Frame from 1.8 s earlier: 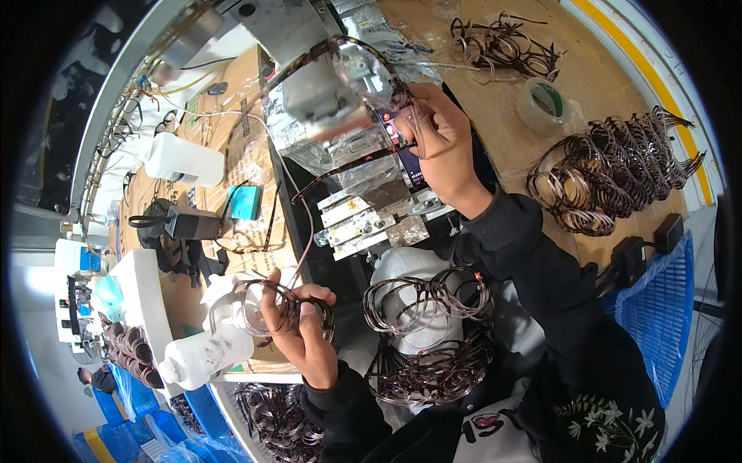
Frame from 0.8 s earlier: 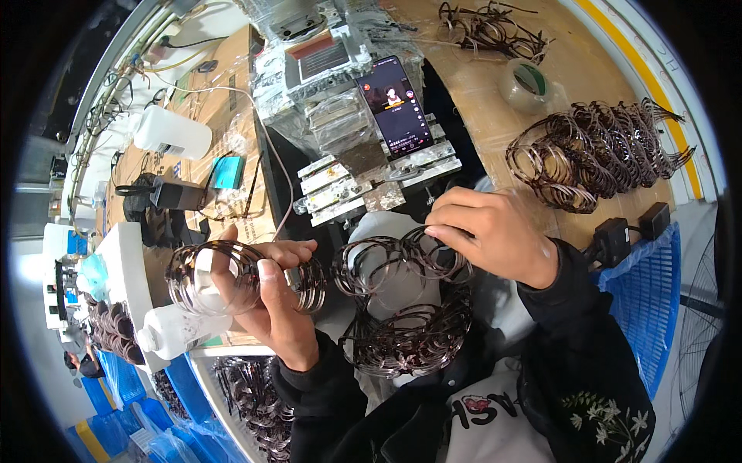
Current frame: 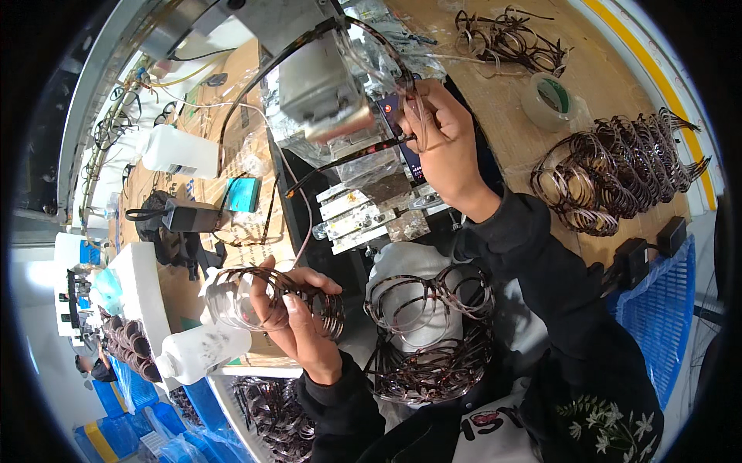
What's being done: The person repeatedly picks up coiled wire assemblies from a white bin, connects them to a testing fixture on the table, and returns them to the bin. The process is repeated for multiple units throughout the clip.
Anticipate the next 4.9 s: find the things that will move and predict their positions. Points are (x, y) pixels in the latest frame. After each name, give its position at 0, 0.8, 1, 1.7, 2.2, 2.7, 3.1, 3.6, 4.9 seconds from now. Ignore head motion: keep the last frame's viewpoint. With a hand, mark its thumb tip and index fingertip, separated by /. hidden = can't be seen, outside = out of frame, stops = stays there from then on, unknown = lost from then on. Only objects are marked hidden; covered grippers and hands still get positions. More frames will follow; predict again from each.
stack of tortoiseshell eyeglass frames: (275, 303) (267, 324) (271, 309) (280, 298) (279, 293) (291, 318) (274, 287) (313, 282) (293, 287)
tortoiseshell eyeglass frame: (354, 93) (277, 316) hidden hidden hidden hidden hidden hidden hidden
tortoiseshell eyeglass frame: (431, 297) (431, 297) (436, 296) (349, 98) (357, 297) (304, 321) hidden hidden hidden
tortoiseshell eyeglass frame: hidden hidden hidden (438, 298) (445, 293) (454, 288) (461, 283) (349, 92) hidden
left hand: (291, 296)/(268, 258) (332, 305)/(244, 248) (302, 298)/(239, 251) (326, 289)/(273, 249) (201, 363)/(260, 222) (371, 316)/(264, 233) (304, 292)/(246, 238) (361, 290)/(303, 231) (246, 286)/(271, 231)
right hand: (407, 98)/(396, 103) (458, 267)/(454, 249) (477, 266)/(476, 251) (403, 96)/(393, 95) (464, 225)/(452, 206) (447, 267)/(439, 244) (521, 236)/(513, 225) (405, 95)/(393, 92) (505, 280)/(503, 269)

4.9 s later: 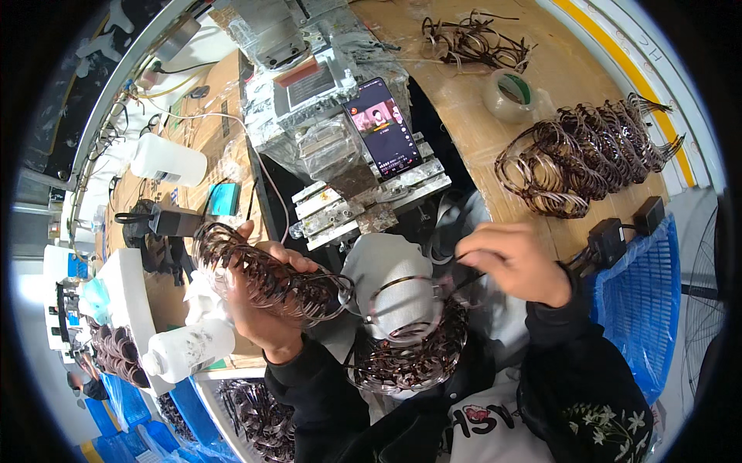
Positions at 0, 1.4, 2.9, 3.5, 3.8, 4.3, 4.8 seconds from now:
stack of tortoiseshell eyeglass frames: (269, 275) (284, 292) (229, 437) (240, 448) (242, 446) (248, 445) (240, 423)
tortoiseshell eyeglass frame: (431, 299) (339, 283) hidden hidden hidden hidden hidden
left hand: (225, 274)/(249, 225) (202, 292)/(270, 231) (223, 418)/(227, 415) (235, 428)/(239, 425) (231, 428)/(238, 424) (226, 442)/(227, 435) (217, 402)/(236, 408)
right hand: (472, 260)/(469, 250) (415, 222)/(403, 206) (500, 277)/(484, 258) (484, 281)/(466, 268) (482, 282)/(464, 270) (477, 283)/(460, 275) (476, 286)/(460, 277)

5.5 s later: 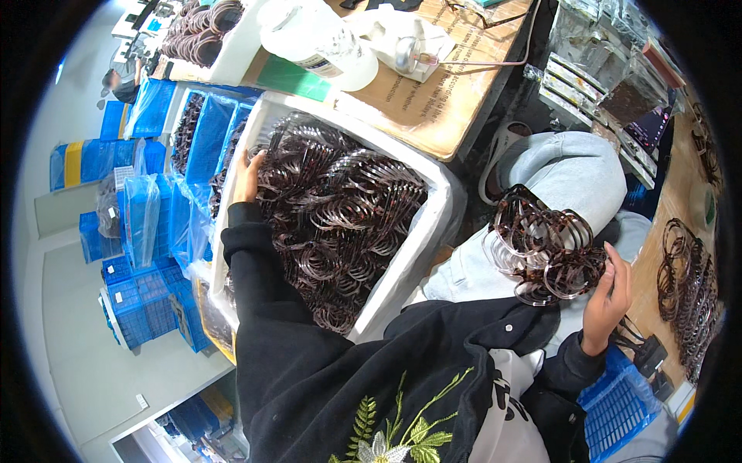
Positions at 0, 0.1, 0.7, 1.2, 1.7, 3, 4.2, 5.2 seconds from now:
stack of tortoiseshell eyeglass frames: hidden hidden hidden hidden hidden hidden (657, 89) (544, 52)
tortoiseshell eyeglass frame: hidden hidden hidden (619, 188) hidden (533, 45) hidden hidden
tortoiseshell eyeglass frame: hidden hidden hidden hidden hidden (633, 212) (634, 101) hidden
left hand: (259, 152)/(249, 144) (256, 153)/(248, 146) (516, 307)/(515, 246) (569, 256)/(578, 201) (584, 217)/(591, 160) (542, 36)/outside (685, 127)/(634, 31) (572, 53)/(531, 7)
right hand: (613, 265)/(608, 246) (612, 264)/(607, 246) (605, 241)/(603, 217) (659, 212)/(661, 202) unknown

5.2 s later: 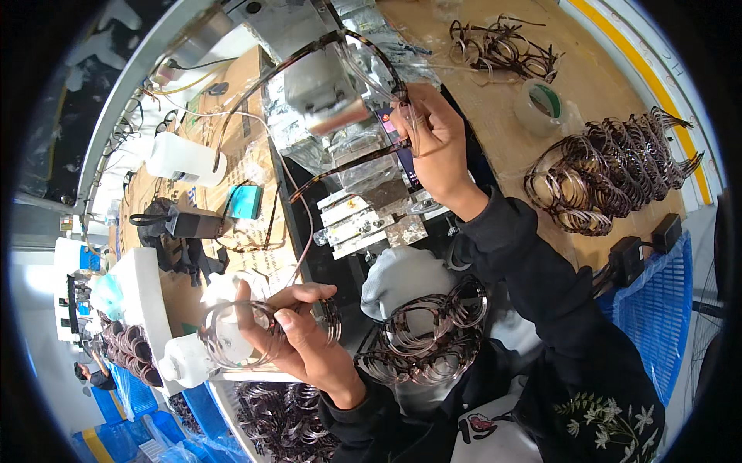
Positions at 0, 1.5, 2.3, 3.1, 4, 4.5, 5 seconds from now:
stack of tortoiseshell eyeglass frames: (270, 329) (271, 338) (301, 340) (272, 322) (310, 316) (306, 320) (273, 336)
tortoiseshell eyeglass frame: (438, 315) (350, 96) (334, 338) hidden hidden hidden hidden
tortoiseshell eyeglass frame: hidden (444, 314) hidden (392, 91) (344, 326) hidden hidden
tortoiseshell eyeglass frame: hidden hidden hidden (444, 314) (440, 311) (439, 310) (469, 287)
left hand: (277, 313)/(243, 279) (290, 328)/(236, 297) (380, 342)/(297, 258) (306, 304)/(257, 267) (368, 314)/(284, 232) (329, 310)/(271, 263) (272, 315)/(235, 291)
right hand: (402, 102)/(389, 96) (411, 110)/(401, 117) (415, 280)/(405, 261) (483, 118)/(471, 95) (407, 282)/(396, 270) (477, 275)/(477, 268) (545, 236)/(540, 227)

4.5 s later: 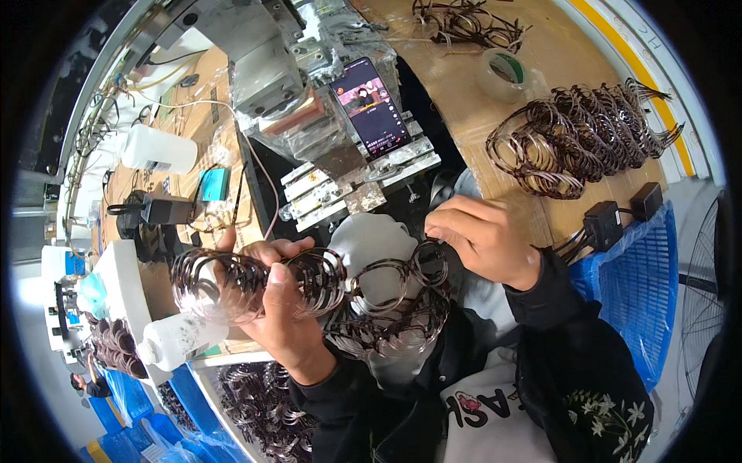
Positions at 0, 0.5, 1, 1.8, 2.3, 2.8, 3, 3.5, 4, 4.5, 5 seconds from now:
stack of tortoiseshell eyeglass frames: (260, 282) (237, 307) (229, 304) (253, 276) (256, 289) (259, 287) (264, 287) (265, 275) (268, 311) (250, 361) outside
tortoiseshell eyeglass frame: (402, 275) (423, 244) (302, 77) (291, 264) hidden hidden hidden hidden hidden hidden hidden
tortoiseshell eyeglass frame: hidden (401, 273) (401, 273) (403, 272) (404, 271) (294, 73) (283, 86) (335, 159) (332, 312) hidden hidden
left hand: (279, 270)/(227, 230) (233, 284)/(200, 266) (225, 296)/(187, 267) (181, 346)/(220, 215) (230, 300)/(201, 230) (220, 289)/(218, 238) (207, 287)/(223, 229) (178, 294)/(230, 223) (171, 352)/(219, 262) (199, 451)/(202, 352) outside
right hand: (438, 237)/(437, 230) (496, 185)/(491, 176) (350, 75)/(337, 84) (355, 204)/(342, 202) (429, 250)/(421, 234) (376, 73)/(361, 76) (342, 72)/(331, 81) (381, 119)/(366, 110) (410, 226)/(393, 224) (372, 296)/(334, 296) (385, 292)/(360, 277)

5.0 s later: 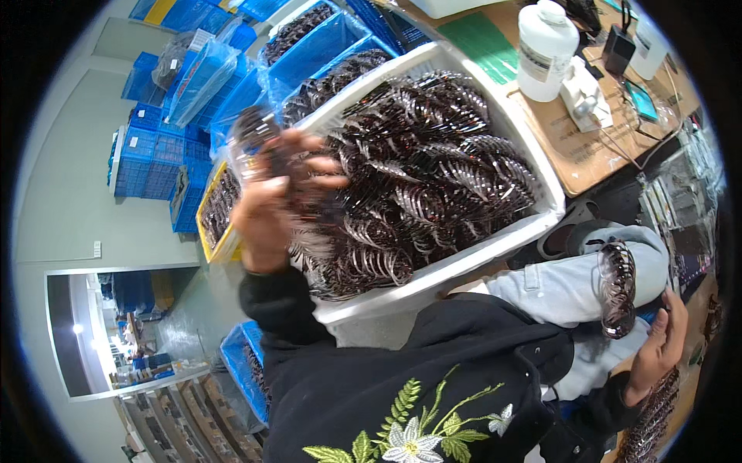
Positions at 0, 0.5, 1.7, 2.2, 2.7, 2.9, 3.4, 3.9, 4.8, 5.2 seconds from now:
stack of tortoiseshell eyeglass frames: (284, 179) (238, 213) (292, 220) (306, 218) (311, 216) (312, 216) (310, 217) (310, 217) hidden hidden
left hand: (273, 186)/(301, 133) (221, 212)/(236, 196) (278, 205)/(292, 202) (282, 201)/(286, 203) (286, 200)/(282, 190) (287, 200)/(284, 191) (311, 235)/(299, 228) (298, 232)/(289, 225) (618, 333)/(655, 286) (623, 322)/(653, 288)
right hand: (665, 309)/(670, 288) (659, 329)/(662, 318) (648, 324)/(653, 314) (647, 323)/(651, 314) (646, 322)/(651, 312) (647, 321)/(650, 312) (654, 312)/(656, 304) (645, 315)/(646, 305) (649, 324)/(653, 321) unknown

